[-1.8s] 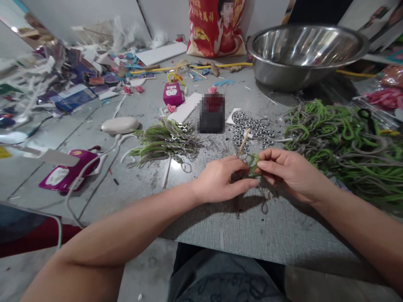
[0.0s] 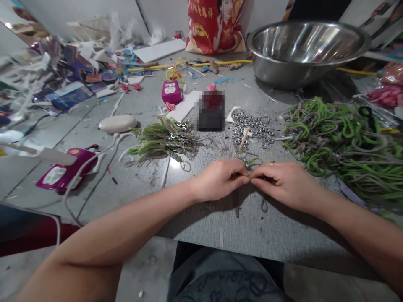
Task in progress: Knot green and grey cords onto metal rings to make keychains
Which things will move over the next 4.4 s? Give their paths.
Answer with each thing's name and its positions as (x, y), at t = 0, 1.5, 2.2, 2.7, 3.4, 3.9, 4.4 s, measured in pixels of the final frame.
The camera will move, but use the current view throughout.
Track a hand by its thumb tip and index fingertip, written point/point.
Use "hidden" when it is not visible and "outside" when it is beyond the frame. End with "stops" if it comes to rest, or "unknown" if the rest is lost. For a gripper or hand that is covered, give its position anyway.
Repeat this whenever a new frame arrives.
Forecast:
left hand: (246, 178)/(245, 181) (239, 179)/(239, 181) (239, 179)/(238, 180) (240, 177)/(239, 181) (236, 178)/(239, 179) (240, 178)/(239, 180) (239, 179)/(240, 182)

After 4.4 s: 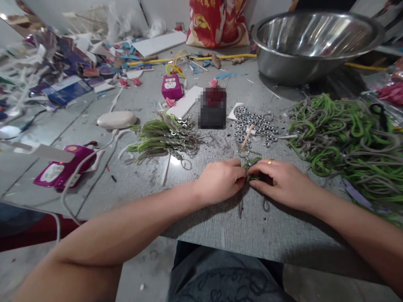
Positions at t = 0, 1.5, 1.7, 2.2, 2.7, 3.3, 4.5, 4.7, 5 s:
left hand: (241, 179)/(242, 182) (241, 177)/(240, 179) (240, 176)/(239, 179) (234, 175)/(233, 179) (234, 175)/(234, 178) (216, 166)/(216, 167) (237, 181)/(243, 177) stops
right hand: (252, 180)/(249, 178) (262, 172)/(254, 168) (271, 171)/(267, 170) (287, 167)/(283, 174) (249, 180)/(250, 176) (251, 180)/(250, 175) (257, 177)/(251, 173) (256, 179)/(251, 174) (250, 179)/(249, 177)

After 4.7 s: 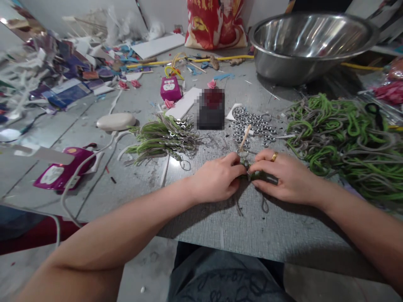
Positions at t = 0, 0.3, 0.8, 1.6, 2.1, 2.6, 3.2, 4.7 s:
left hand: (236, 181)/(242, 176) (238, 182)/(241, 176) (241, 182)/(242, 174) (243, 180)/(244, 175) (243, 180)/(244, 176) (243, 178)/(243, 175) (243, 178)/(243, 174) (260, 200)/(244, 172)
right hand: (255, 179)/(249, 174) (249, 179)/(247, 177) (255, 180)/(250, 178) (252, 169)/(250, 172) (252, 178)/(246, 177) (249, 174)/(248, 177) (250, 181)/(252, 168) (256, 158)/(254, 161)

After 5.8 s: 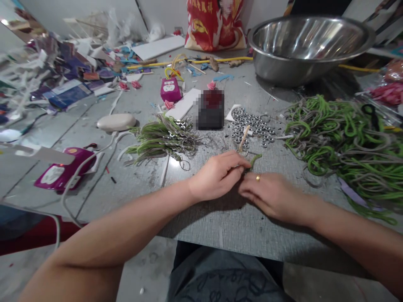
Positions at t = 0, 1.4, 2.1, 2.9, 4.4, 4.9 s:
green and grey cord keychain: (248, 166) (250, 174) (246, 170) stops
left hand: (240, 167)/(249, 170) (247, 171)/(248, 167) (238, 168)/(242, 171) (240, 177)/(243, 179) (233, 158)/(231, 161) (247, 173)/(241, 152)
right hand: (244, 190)/(243, 196) (250, 166)/(253, 173) (245, 179)/(248, 174) (248, 176)/(249, 173) (249, 209)/(247, 209) (250, 173)/(247, 158)

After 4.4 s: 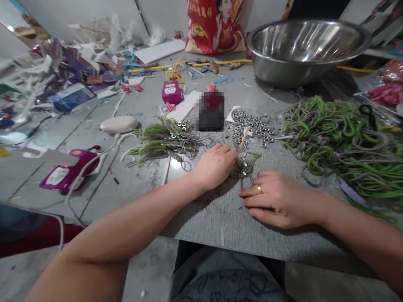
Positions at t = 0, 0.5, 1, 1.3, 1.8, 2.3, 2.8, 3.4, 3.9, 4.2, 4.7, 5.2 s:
left hand: (233, 158)/(232, 162) (248, 173)/(241, 153) (247, 181)/(233, 150) (238, 182)/(218, 147) (238, 168)/(239, 164) (236, 171)/(234, 174) (231, 171)/(232, 174) (234, 175)/(231, 177) (233, 174)/(234, 169) (233, 175)/(239, 165) (230, 175)/(235, 167) (240, 178)/(233, 172)
right hand: (249, 208)/(248, 208) (250, 174)/(248, 158) (246, 181)/(253, 155) (252, 184)/(268, 156) (253, 167)/(253, 165) (250, 169)/(250, 172) (249, 169)/(248, 173) (249, 170)/(246, 173) (250, 170)/(250, 173) (252, 171)/(250, 174) (253, 173)/(248, 174) (247, 173)/(250, 174)

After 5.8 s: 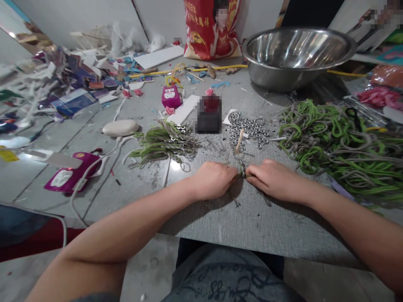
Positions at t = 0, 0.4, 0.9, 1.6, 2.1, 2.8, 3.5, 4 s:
left hand: (232, 179)/(228, 179) (242, 176)/(230, 170) (229, 176)/(233, 171) (234, 176)/(227, 173) (232, 180)/(225, 178) (228, 162)/(227, 163) (233, 184)/(231, 186) (232, 183)/(234, 184)
right hand: (248, 178)/(254, 182) (248, 173)/(246, 171) (251, 174)/(243, 169) (248, 175)/(249, 176) (249, 177)/(252, 180) (261, 152)/(260, 151) (241, 178)/(244, 182) (244, 185)/(245, 184)

